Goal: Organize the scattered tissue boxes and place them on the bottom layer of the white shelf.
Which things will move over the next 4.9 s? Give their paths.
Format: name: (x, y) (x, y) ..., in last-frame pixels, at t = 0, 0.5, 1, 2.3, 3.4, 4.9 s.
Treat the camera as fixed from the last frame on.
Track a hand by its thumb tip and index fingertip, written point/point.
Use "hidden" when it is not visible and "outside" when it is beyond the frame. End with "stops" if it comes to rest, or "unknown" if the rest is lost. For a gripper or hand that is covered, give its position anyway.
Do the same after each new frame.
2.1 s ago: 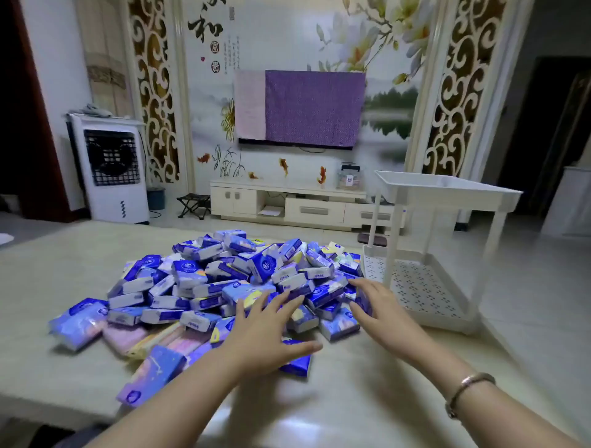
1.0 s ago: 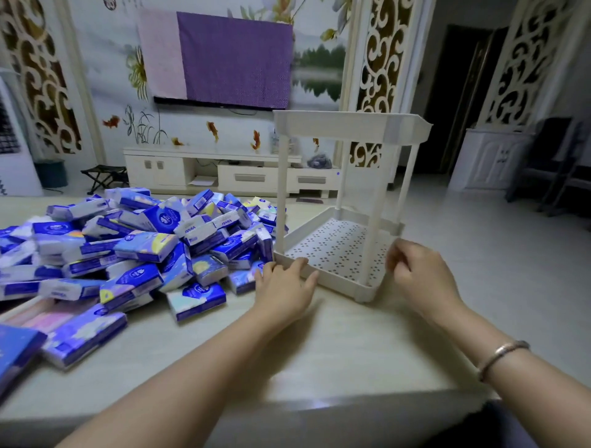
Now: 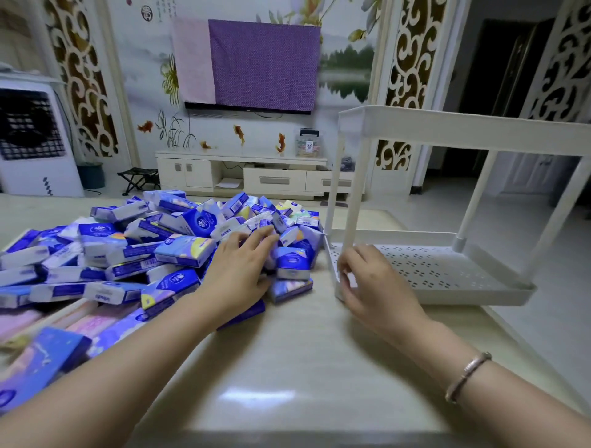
white two-tier plastic shelf: (432, 205) (419, 205) (419, 205) (419, 205) (438, 209) (435, 213)
bunch of blue and lilac tissue packs: (284, 259) (277, 255) (252, 242) (279, 223) (387, 250) (328, 250)
left hand: (275, 271)/(280, 231) (260, 268)/(271, 252) (253, 255)/(242, 214) (270, 201)/(298, 214) (345, 272)/(329, 258) (307, 258)/(303, 245)
right hand: (344, 274)/(343, 274) (302, 274)/(301, 264) (267, 234)/(256, 228) (265, 241)/(286, 209) (388, 260)/(382, 247) (369, 267)/(361, 252)

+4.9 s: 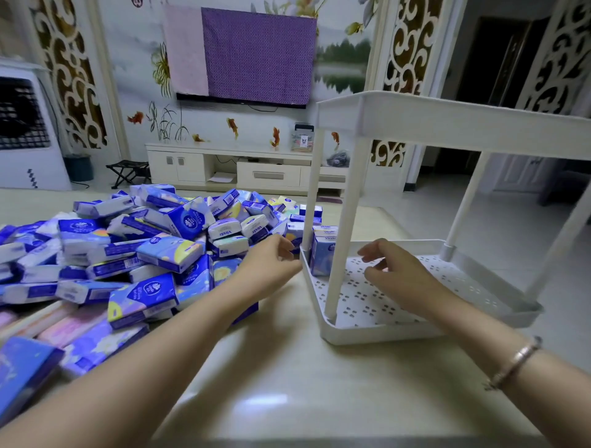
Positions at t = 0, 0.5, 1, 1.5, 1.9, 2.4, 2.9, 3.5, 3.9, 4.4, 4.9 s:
gray-blue tissue pack: (226, 272) (225, 279) (223, 287) (193, 258) (158, 245) (152, 246) (163, 251) (157, 253) (159, 242) (179, 216) (251, 234)
bunch of green and navy tissue packs: (245, 312) (245, 312) (245, 312) (217, 302) (224, 248) (165, 235) (186, 232) (173, 242) (198, 227) (221, 212) (362, 261)
left hand: (300, 257)/(296, 243) (247, 331)/(246, 270) (234, 312)/(223, 273) (203, 266)/(206, 235) (175, 241)/(174, 228) (182, 233)/(174, 210) (205, 252)/(182, 216) (200, 252)/(177, 228) (205, 236)/(192, 223) (240, 227)/(215, 188) (311, 237)/(296, 209)
right hand: (364, 266)/(355, 251) (281, 285)/(259, 278) (242, 292)/(233, 273) (219, 314)/(227, 284) (232, 248)/(238, 246) (227, 246)/(219, 211) (225, 224)/(219, 218) (240, 259)/(225, 229) (241, 221)/(234, 213) (231, 195)/(243, 196) (368, 268)/(372, 226)

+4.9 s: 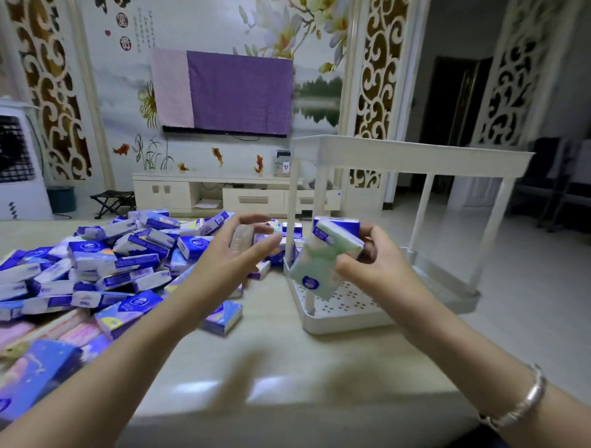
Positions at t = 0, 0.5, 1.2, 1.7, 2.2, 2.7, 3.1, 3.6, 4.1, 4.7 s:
gray-blue tissue pack: (242, 239) (285, 255) (293, 264) stops
bunch of green and navy tissue packs: (326, 254) (338, 270) (320, 274) (321, 274) (318, 268) stops
bunch of blue, yellow and pink tissue packs: hidden (191, 283) (191, 283) (191, 283) (191, 283) (198, 284) (198, 259) (183, 247) (218, 251) (268, 267)
left hand: (287, 238)/(276, 219) (290, 241)/(288, 251) (295, 260)/(299, 257) (295, 254)/(299, 261) (248, 297)/(246, 277) (195, 289)/(193, 262) (205, 259)/(197, 246) (194, 243)/(183, 231) (215, 237)/(205, 227) (244, 253)/(237, 208)
right hand: (330, 258)/(332, 229) (333, 270)/(335, 256) (322, 286)/(309, 263) (322, 289)/(311, 268) (338, 285)/(328, 293) (198, 334)/(220, 298) (229, 284)/(242, 273) (223, 279)/(228, 259) (237, 253)/(235, 258) (255, 279)/(275, 243)

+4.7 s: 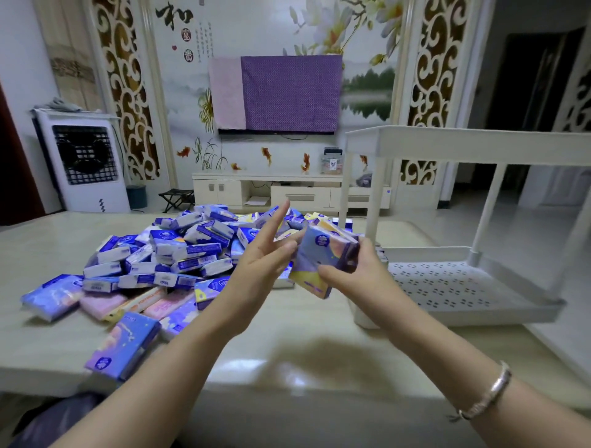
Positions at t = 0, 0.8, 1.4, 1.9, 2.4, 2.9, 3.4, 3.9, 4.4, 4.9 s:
bunch of blue, yellow and pink tissue packs: (323, 258) (395, 280) (380, 286) stops
bunch of pale blue and navy tissue packs: hidden (276, 242) (276, 242) (276, 242) (262, 244) (259, 241) (260, 244) (241, 234) (255, 223) (304, 212)
left hand: (301, 243)/(294, 200) (355, 289)/(360, 268) (345, 293)/(376, 281) (309, 262)/(327, 245) (267, 266)/(255, 228) (272, 252)/(264, 231) (263, 227)/(256, 213) (255, 225)/(247, 212) (263, 221)/(255, 199) (303, 185)/(303, 173)
right hand: (311, 269)/(330, 235) (402, 289)/(384, 263) (390, 296)/(376, 291) (404, 280)/(403, 273) (289, 275)/(283, 254) (271, 280)/(283, 253) (280, 249)/(290, 237) (290, 241)/(282, 209) (270, 210)/(270, 220) (321, 216)/(314, 197)

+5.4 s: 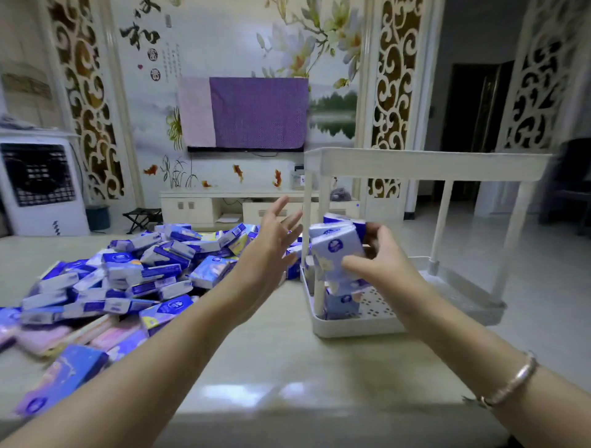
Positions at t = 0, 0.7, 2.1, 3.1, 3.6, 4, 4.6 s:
bunch of pale blue and navy tissue packs: (337, 252) (377, 298) (380, 269) (365, 243) (366, 250) (349, 261) (350, 261)
left hand: (288, 213)/(294, 197) (322, 255)/(337, 259) (383, 282)/(365, 257) (363, 215)/(350, 240) (357, 219)/(346, 237) (339, 260)/(332, 256) (337, 260)/(331, 256)
right hand: (335, 262)/(345, 230) (384, 275)/(379, 265) (387, 266)/(385, 252) (393, 304)/(391, 295) (365, 250)/(368, 229) (346, 270)/(355, 255) (353, 277)/(355, 277)

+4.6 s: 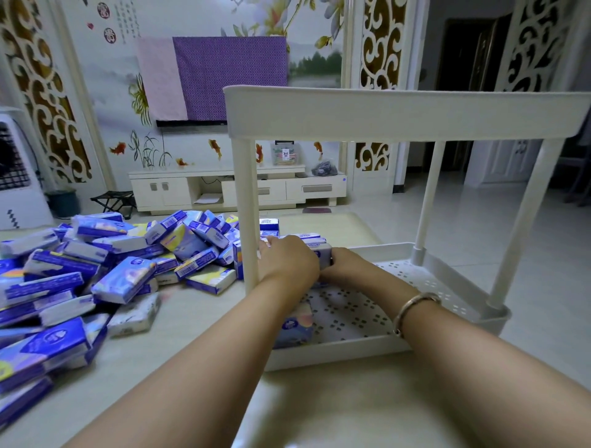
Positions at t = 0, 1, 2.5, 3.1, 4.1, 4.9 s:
bunch of navy and yellow tissue packs: (125, 279) (125, 279) outside (86, 209) (340, 278) (322, 278)
left hand: (292, 258)/(287, 251) (92, 347)/(114, 324) outside (15, 195)/(60, 172) (290, 343)/(281, 279) (295, 329)/(303, 303)
right hand: (317, 275)/(319, 276) (140, 323)/(126, 319) (76, 254)/(70, 233) outside/(60, 164) (346, 299)/(346, 258) (314, 305)/(303, 296)

